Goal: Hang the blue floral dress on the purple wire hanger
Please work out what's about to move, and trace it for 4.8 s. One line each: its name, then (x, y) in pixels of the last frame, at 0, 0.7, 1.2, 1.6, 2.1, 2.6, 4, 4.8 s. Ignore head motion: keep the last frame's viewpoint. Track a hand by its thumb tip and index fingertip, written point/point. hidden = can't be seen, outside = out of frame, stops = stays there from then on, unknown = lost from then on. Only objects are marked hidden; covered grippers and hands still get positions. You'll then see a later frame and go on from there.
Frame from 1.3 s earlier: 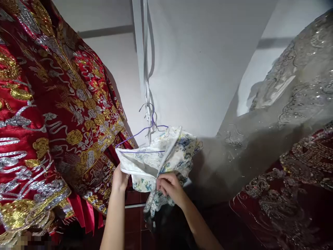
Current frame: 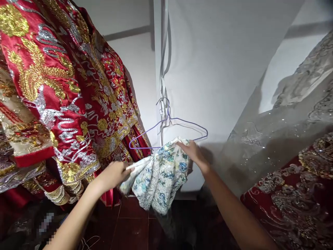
blue floral dress: (160, 178) (182, 160) (185, 161) (179, 156) (168, 177) (154, 183) (160, 157) (170, 160)
purple wire hanger: (169, 131) (181, 123) (171, 121) (173, 114) (157, 146) (147, 152) (161, 123) (161, 123)
left hand: (133, 169)/(126, 174) (149, 132)/(153, 130) (149, 126)/(145, 127) (151, 121)/(150, 120) (160, 144)/(162, 145) (142, 147)/(141, 152) (164, 155)/(156, 155) (169, 134)/(161, 132)
right hand: (176, 143)/(182, 145) (220, 133)/(223, 122) unknown

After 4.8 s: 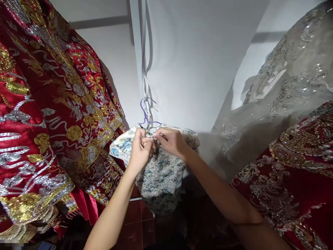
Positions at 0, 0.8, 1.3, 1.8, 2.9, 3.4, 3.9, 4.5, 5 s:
blue floral dress: (159, 168) (160, 178) (154, 201) (146, 221) (147, 171) (152, 169) (147, 186) (160, 171) (172, 156)
purple wire hanger: (148, 123) (148, 123) (155, 132) (160, 131) (160, 131) (160, 131) (160, 131) (155, 128) (155, 123)
left hand: (155, 139)/(146, 137) (141, 142)/(137, 138) (136, 170)/(150, 168) (139, 188)/(144, 186) (108, 149)/(108, 147) (138, 150)/(137, 150) unknown
right hand: (154, 134)/(154, 137) (173, 156)/(169, 161) (143, 170)/(143, 175) unknown

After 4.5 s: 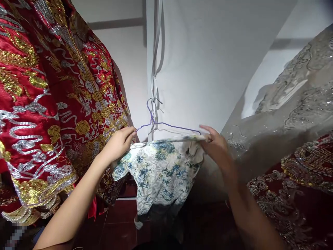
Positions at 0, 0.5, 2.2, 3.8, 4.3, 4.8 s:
blue floral dress: (161, 174) (175, 160) (164, 167) (157, 165) (141, 166) (148, 171)
purple wire hanger: (160, 131) (160, 125) (138, 121) (153, 132) stops
left hand: (136, 134)/(137, 137) (135, 130)/(135, 135) (136, 121)/(135, 123) (137, 170)/(134, 163) (137, 177)/(136, 171) (138, 193)/(134, 186)

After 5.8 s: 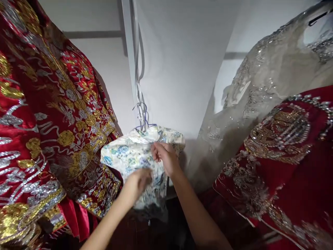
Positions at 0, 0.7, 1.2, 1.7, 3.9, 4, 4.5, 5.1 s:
blue floral dress: (143, 161) (140, 163) (155, 174) (162, 199) (162, 173) (160, 174) (154, 182) (137, 196)
purple wire hanger: (145, 126) (145, 126) (145, 126) (145, 126) (148, 128) (148, 128) (140, 134) (129, 151)
left hand: (148, 178)/(151, 179) (93, 160)/(96, 156) (135, 168)/(139, 171) (154, 201)/(151, 206) (123, 135)/(120, 134) (122, 139)/(118, 141) (140, 137)/(143, 133) (119, 144)/(120, 141)
right hand: (155, 141)/(152, 151) (149, 168)/(151, 180) unknown

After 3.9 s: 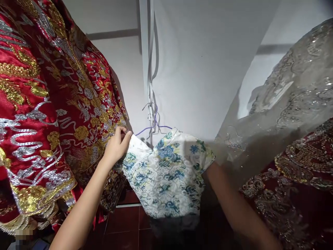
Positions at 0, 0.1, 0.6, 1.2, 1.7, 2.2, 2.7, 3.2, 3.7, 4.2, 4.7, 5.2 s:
blue floral dress: (168, 179) (165, 180) (157, 189) (139, 199) (160, 178) (152, 163) (143, 172) (151, 172) (154, 167) (150, 171) (158, 202) (152, 192)
purple wire hanger: (156, 131) (156, 131) (147, 137) (134, 154) (149, 136) stops
left hand: (131, 135)/(128, 134) (129, 139)/(126, 140) (146, 140)/(151, 136) (125, 145)/(127, 142) (151, 167)/(146, 169) (147, 169)/(148, 174) (149, 191)/(147, 183) (157, 188)/(157, 192) (147, 139)/(147, 139) (123, 170)/(123, 171) (158, 178)/(159, 172) (140, 192)/(142, 195)
right hand: (191, 143)/(185, 145) (198, 140)/(190, 148) (191, 179)/(184, 170) (179, 143)/(181, 153) (196, 134)/(189, 138) (155, 175)/(155, 181) (149, 189)/(154, 189) (153, 136)/(158, 137) (156, 150)/(161, 154) (159, 179)/(160, 166) (157, 189)/(151, 182) unknown

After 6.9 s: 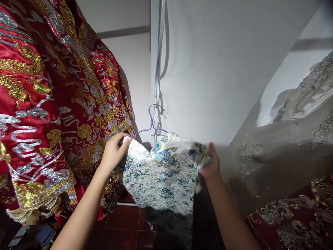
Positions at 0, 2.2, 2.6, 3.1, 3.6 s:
blue floral dress: (164, 181) (144, 170) (139, 177) (153, 182) (157, 175)
left hand: (130, 139)/(130, 138) (133, 181)/(131, 176) (130, 190)/(133, 183) (150, 205)/(151, 201) (158, 191)/(158, 197)
right hand: (207, 140)/(195, 145) (165, 185)/(162, 191) (148, 192)/(147, 198) (154, 198)/(156, 212) (167, 140)/(163, 146)

